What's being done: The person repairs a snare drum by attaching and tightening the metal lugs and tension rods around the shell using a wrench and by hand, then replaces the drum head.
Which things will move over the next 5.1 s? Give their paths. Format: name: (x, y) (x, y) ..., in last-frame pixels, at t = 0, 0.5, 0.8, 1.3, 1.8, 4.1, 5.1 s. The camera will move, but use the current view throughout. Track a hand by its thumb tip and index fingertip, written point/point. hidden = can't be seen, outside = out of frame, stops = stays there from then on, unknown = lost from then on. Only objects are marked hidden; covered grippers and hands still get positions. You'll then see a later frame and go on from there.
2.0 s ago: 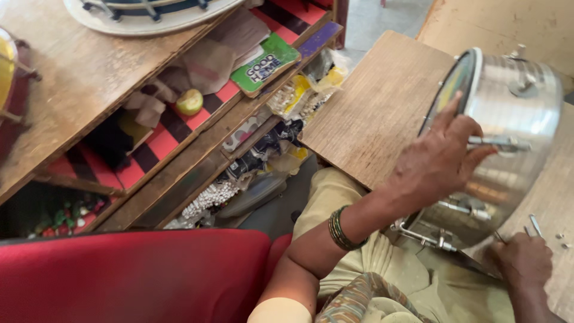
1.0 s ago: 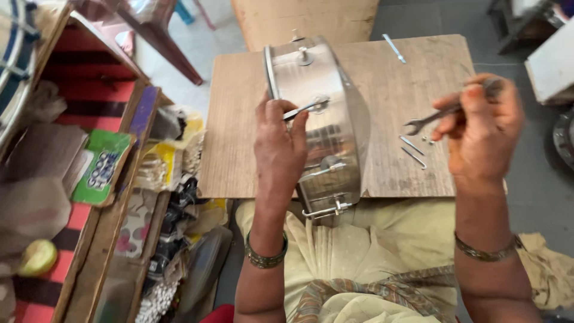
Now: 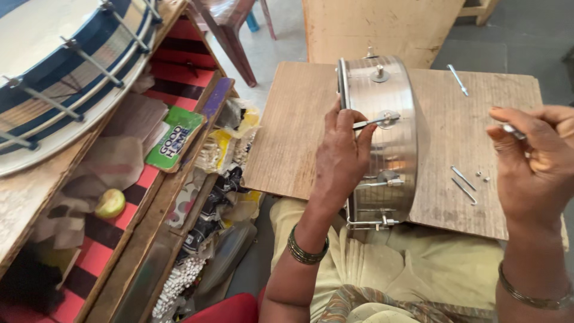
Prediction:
steel snare drum: (378, 142) (380, 144) (383, 144) (377, 141) (382, 145) (366, 126) (370, 145)
open-ended wrench: (513, 132) (524, 106) (519, 149) (474, 104) (412, 80) hidden hidden
hooked metal tension rod: (374, 122) (375, 122) (379, 122) (371, 123) (373, 127) (361, 109) (363, 119)
left hand: (374, 125)/(360, 118) (374, 127)/(361, 119) (377, 127)/(364, 119) (369, 127)/(357, 120) (378, 129)/(362, 123) (360, 112)/(347, 108) (364, 124)/(335, 121)
right hand: (489, 130)/(497, 121) (549, 147)/(518, 144) (549, 145)/(517, 145) (471, 89)/(489, 69) (406, 52)/(405, 40) unknown

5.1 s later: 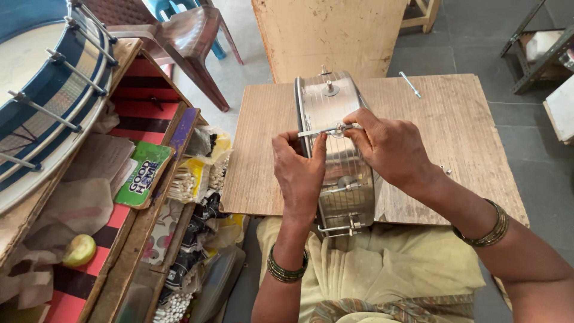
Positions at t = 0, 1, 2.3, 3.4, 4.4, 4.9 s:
steel snare drum: (335, 154) (337, 153) (340, 156) (354, 140) (365, 142) (345, 132)
open-ended wrench: hidden hidden (389, 130) hidden (394, 150) (378, 165)
hooked metal tension rod: (323, 132) (323, 130) (356, 113) hidden hidden (447, 176)
left hand: (325, 136)/(298, 137) (321, 136)/(296, 129) (321, 138)/(325, 123) (332, 117)/(337, 103) (346, 115)/(349, 97) (315, 92)/(315, 76)
right hand: (347, 133)/(351, 120) (364, 134)/(356, 106) (367, 102)/(361, 94) (429, 167)/(436, 168) (384, 98)/(384, 106) (369, 192)/(369, 188)

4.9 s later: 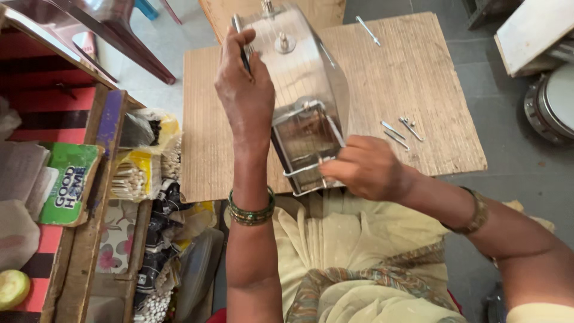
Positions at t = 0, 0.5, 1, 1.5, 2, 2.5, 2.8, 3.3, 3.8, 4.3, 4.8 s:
steel snare drum: (296, 97) (302, 95) (306, 97) (304, 103) (298, 107) (295, 106) (297, 113) stops
open-ended wrench: (335, 133) (338, 90) (341, 82) (363, 146) (347, 188) (348, 160) (349, 166) (351, 165) hidden hidden hidden
hooked metal tension rod: (296, 111) (296, 111) (296, 111) (308, 141) (300, 149) (294, 152) (299, 161) (297, 159) stops
left hand: (253, 53)/(249, 33) (265, 58)/(263, 37) (272, 60)/(270, 42) (270, 70)/(271, 55) (265, 82)/(267, 69) (275, 151)/(258, 132) (277, 166)/(265, 150) (278, 161)/(269, 150) (276, 160)/(270, 153) (271, 162)/(264, 155) (274, 163)/(263, 148)
right hand: (329, 164)/(328, 161) (334, 17)/(322, 41) (310, 78)/(316, 78) (334, 131)/(326, 118) (335, 167)/(321, 134) (326, 147)/(323, 132) (323, 158)/(321, 130) (325, 154)/(324, 132) (336, 162)/(322, 140) (323, 149)/(319, 129) (326, 154)/(320, 131)

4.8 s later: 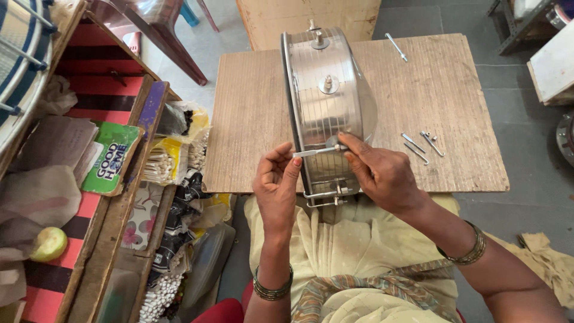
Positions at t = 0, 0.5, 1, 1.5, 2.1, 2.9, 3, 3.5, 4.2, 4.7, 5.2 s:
steel snare drum: (326, 115) (327, 117) (325, 117) (331, 116) (334, 116) (331, 109) (331, 111) (322, 106) (321, 106) (320, 100) (319, 87)
open-ended wrench: hidden (370, 168) (367, 162) (376, 161) (377, 147) (379, 128) (381, 130) (392, 138) hidden hidden (419, 126)
hooked metal tension rod: (318, 151) (319, 152) (317, 150) (327, 153) (335, 156) (323, 125) (327, 125) (357, 108) (309, 82) (407, 131) (421, 149)
left hand: (298, 159)/(289, 145) (298, 159)/(294, 147) (295, 158)/(291, 147) (305, 161)/(300, 152) (323, 166)/(315, 153) (308, 140)/(288, 110) (312, 141)/(292, 109) (307, 141)/(313, 106) (308, 144)/(319, 108) (302, 134)/(305, 102) (299, 93)/(299, 61)
right hand: (347, 156)/(344, 134) (348, 154)/(347, 139) (344, 154)/(347, 141) (354, 150)/(355, 135) (363, 148)/(358, 133) (351, 119)/(346, 106) (354, 118)/(348, 107) (378, 115)/(375, 101) (307, 90)/(310, 87) (403, 127)/(411, 133) (417, 97)/(420, 97)

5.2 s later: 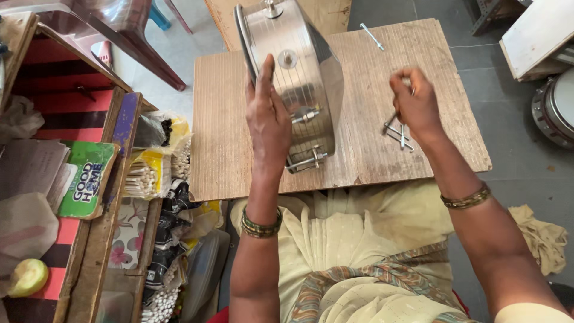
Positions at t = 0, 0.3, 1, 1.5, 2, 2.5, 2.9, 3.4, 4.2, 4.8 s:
steel snare drum: (291, 83) (306, 72) (300, 72) stops
open-ended wrench: (397, 112) (356, 73) (339, 73) (326, 74) (316, 59) (313, 58) (320, 62) (330, 68) (327, 91) hidden
left hand: (272, 91)/(267, 59) (285, 64)/(286, 28) (280, 57)/(276, 25) (274, 54)/(273, 22) (276, 56)/(274, 24) (277, 55)/(275, 24) (272, 56)/(271, 24) (272, 55)/(270, 25) (270, 56)/(269, 25) (274, 54)/(271, 21)
right hand: (392, 83)/(395, 83) (360, 23)/(356, 29) (323, 64)/(321, 63) (337, 31)/(331, 34) outside/(303, 13) outside/(301, 16) (295, 67)/(311, 75) (351, 44)/(337, 54) (340, 99)/(337, 109) (312, 53)/(315, 67)

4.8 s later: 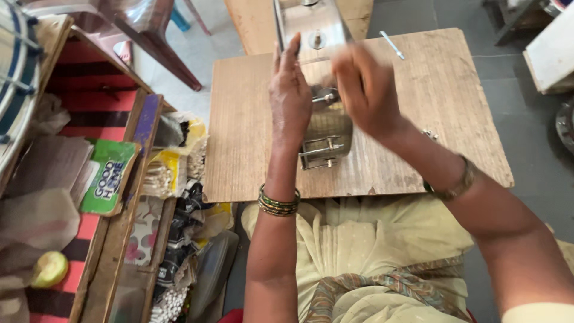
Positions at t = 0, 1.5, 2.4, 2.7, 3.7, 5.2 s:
steel snare drum: (318, 81) (323, 75) (312, 72) (311, 71) (315, 69) (323, 74)
left hand: (297, 62)/(296, 30) (300, 63)/(299, 36) (313, 47)/(308, 22) (314, 47)/(310, 20) (312, 44)/(308, 22) (311, 61)/(310, 34)
right hand: (337, 63)/(339, 77) (334, 98)/(329, 87) (363, 70)/(356, 69) (362, 73)/(354, 67) (348, 78)/(343, 77) (348, 98)/(348, 90)

